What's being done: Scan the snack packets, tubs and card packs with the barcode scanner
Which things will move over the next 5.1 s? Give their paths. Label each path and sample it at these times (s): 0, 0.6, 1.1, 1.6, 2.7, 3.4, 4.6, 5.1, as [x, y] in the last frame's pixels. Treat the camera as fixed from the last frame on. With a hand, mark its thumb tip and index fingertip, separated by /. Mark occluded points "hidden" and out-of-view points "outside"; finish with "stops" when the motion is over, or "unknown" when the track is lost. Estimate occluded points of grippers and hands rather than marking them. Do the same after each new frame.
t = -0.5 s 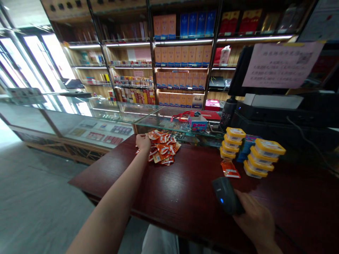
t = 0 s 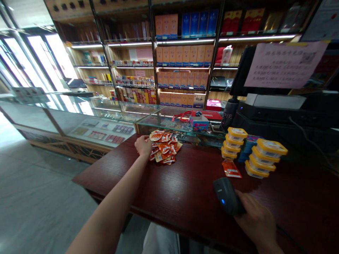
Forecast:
gray barcode scanner: [227, 196] [231, 193] [234, 191] [232, 191] [222, 180] [229, 180] [228, 188] [228, 188]
orange snack packet: [231, 169] [231, 169] [231, 169] [231, 169] [205, 161] [203, 165] [153, 147] hidden
left hand: [148, 139]/[149, 138] [199, 155]/[201, 154] [224, 159]/[223, 159] [219, 160]/[220, 159] [200, 161]/[198, 160] [198, 160]/[197, 161] [154, 149]/[153, 151] [158, 147]/[156, 149]
right hand: [239, 203]/[234, 193] [241, 202]/[239, 191] [242, 200]/[241, 189] [241, 200]/[239, 189] [219, 190]/[219, 183] [234, 190]/[235, 181] [234, 197]/[235, 188] [234, 197]/[234, 187]

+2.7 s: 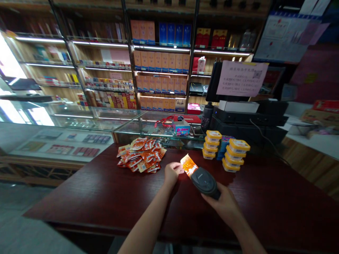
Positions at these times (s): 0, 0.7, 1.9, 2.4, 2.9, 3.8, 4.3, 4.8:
gray barcode scanner: [204, 182] [211, 180] [211, 188] [210, 188] [212, 182] [213, 184] [206, 180] [203, 180]
orange snack packet: [189, 166] [188, 170] [135, 159] hidden hidden hidden hidden hidden
yellow-lidded tub: [213, 135] [213, 135] [213, 135] [213, 135] [213, 135] [205, 133] [179, 155] [181, 156]
left hand: [185, 166]/[183, 165] [182, 165]/[182, 167] [137, 160]/[136, 162] [142, 158]/[140, 160] [192, 148]/[192, 143] [198, 139]/[200, 135] [175, 159]/[176, 157] [176, 160]/[178, 158]
right hand: [203, 192]/[202, 185] [216, 189]/[216, 180] [216, 195]/[216, 187] [216, 195]/[215, 186] [220, 190]/[218, 181] [222, 193]/[219, 182] [207, 189]/[206, 183] [204, 190]/[203, 182]

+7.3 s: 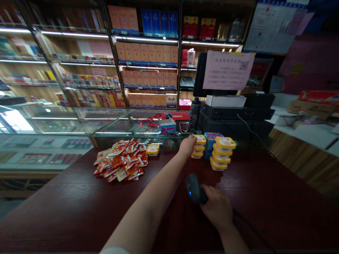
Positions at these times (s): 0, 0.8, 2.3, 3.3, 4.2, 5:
yellow-lidded tub: [200, 140] [165, 162] [163, 158] [152, 146] stops
left hand: [195, 143]/[196, 142] [160, 166]/[161, 164] [157, 165]/[161, 161] [158, 154]/[150, 144] [172, 153]/[172, 142] [187, 150]/[188, 148]
right hand: [205, 198]/[199, 189] [200, 198]/[197, 190] [197, 197]/[195, 189] [197, 197]/[194, 189] [200, 195]/[198, 186] [203, 194]/[201, 184]

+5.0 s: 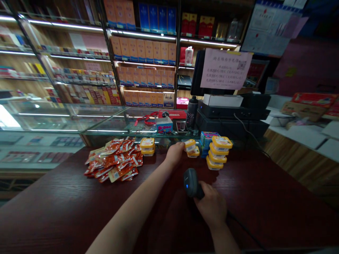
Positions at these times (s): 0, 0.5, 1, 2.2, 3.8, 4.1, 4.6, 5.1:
gray barcode scanner: [192, 183] [189, 185] [187, 189] [190, 189] [193, 187] [193, 187] [192, 189] [189, 192]
yellow-lidded tub: [190, 145] [166, 161] [166, 162] [147, 139] stops
yellow-lidded tub: [194, 153] [194, 153] [194, 153] [194, 153] [193, 151] [183, 156] [169, 161] [169, 161]
left hand: [183, 149]/[185, 148] [160, 166]/[162, 166] [161, 167]/[163, 165] [142, 144]/[145, 142] [189, 155]/[191, 155] [178, 159]/[179, 158] [164, 166]/[164, 165] [164, 166]/[164, 166]
right hand: [199, 194]/[197, 184] [193, 195]/[192, 185] [188, 199]/[187, 191] [197, 196]/[194, 188] [201, 197]/[198, 187] [201, 197]/[198, 187] [195, 198]/[194, 188] [188, 203]/[189, 195]

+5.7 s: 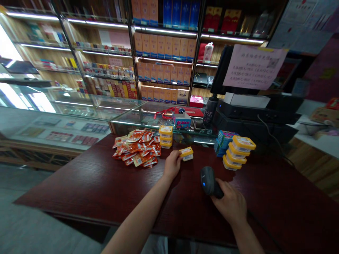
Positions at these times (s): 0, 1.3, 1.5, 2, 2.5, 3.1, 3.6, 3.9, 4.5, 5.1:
gray barcode scanner: [209, 182] [207, 184] [207, 184] [226, 184] [247, 190] [240, 192] [220, 195] [221, 195] [225, 187] [224, 189]
yellow-lidded tub: [186, 154] [167, 123] stops
yellow-lidded tub: [244, 144] [244, 144] [244, 144] [244, 144] [246, 140] [211, 150] [196, 159] [196, 159] [186, 155] [182, 149]
left hand: [181, 158]/[182, 155] [160, 129]/[163, 123] [164, 133]/[167, 126] [202, 154]/[207, 149] [237, 145]/[242, 141] [201, 153]/[205, 151] [190, 163]/[191, 160] [190, 163]/[192, 160] [179, 161]/[183, 156] [181, 153]/[183, 153]
right hand: [215, 191]/[214, 181] [215, 192]/[213, 182] [214, 192]/[212, 182] [232, 195]/[231, 185] [251, 201]/[251, 192] [243, 203]/[242, 194] [221, 206]/[220, 194] [223, 207]/[221, 193] [233, 197]/[232, 190] [232, 198]/[231, 191]

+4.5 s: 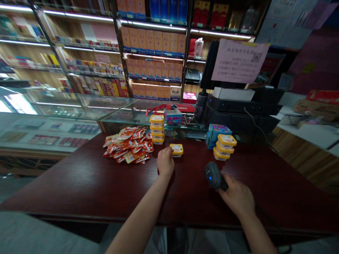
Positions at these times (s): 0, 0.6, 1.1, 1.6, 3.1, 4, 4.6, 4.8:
gray barcode scanner: [214, 176] [214, 178] [213, 179] [213, 178] [212, 180] [206, 177] stops
yellow-lidded tub: [176, 150] [172, 144] [172, 140] stops
yellow-lidded tub: [227, 141] [227, 141] [227, 141] [227, 141] [187, 150] [185, 152] [175, 135] [174, 134]
left hand: [170, 155]/[174, 151] [173, 148]/[175, 149] [178, 151]/[174, 141] [182, 151]/[180, 141] [181, 153]/[183, 152] [179, 156]/[181, 153] [170, 140]/[173, 138] [168, 137]/[172, 136]
right hand: [222, 185]/[221, 178] [220, 186]/[219, 179] [222, 186]/[220, 178] [222, 187]/[219, 178] [213, 189]/[212, 180] [211, 186]/[209, 177] stops

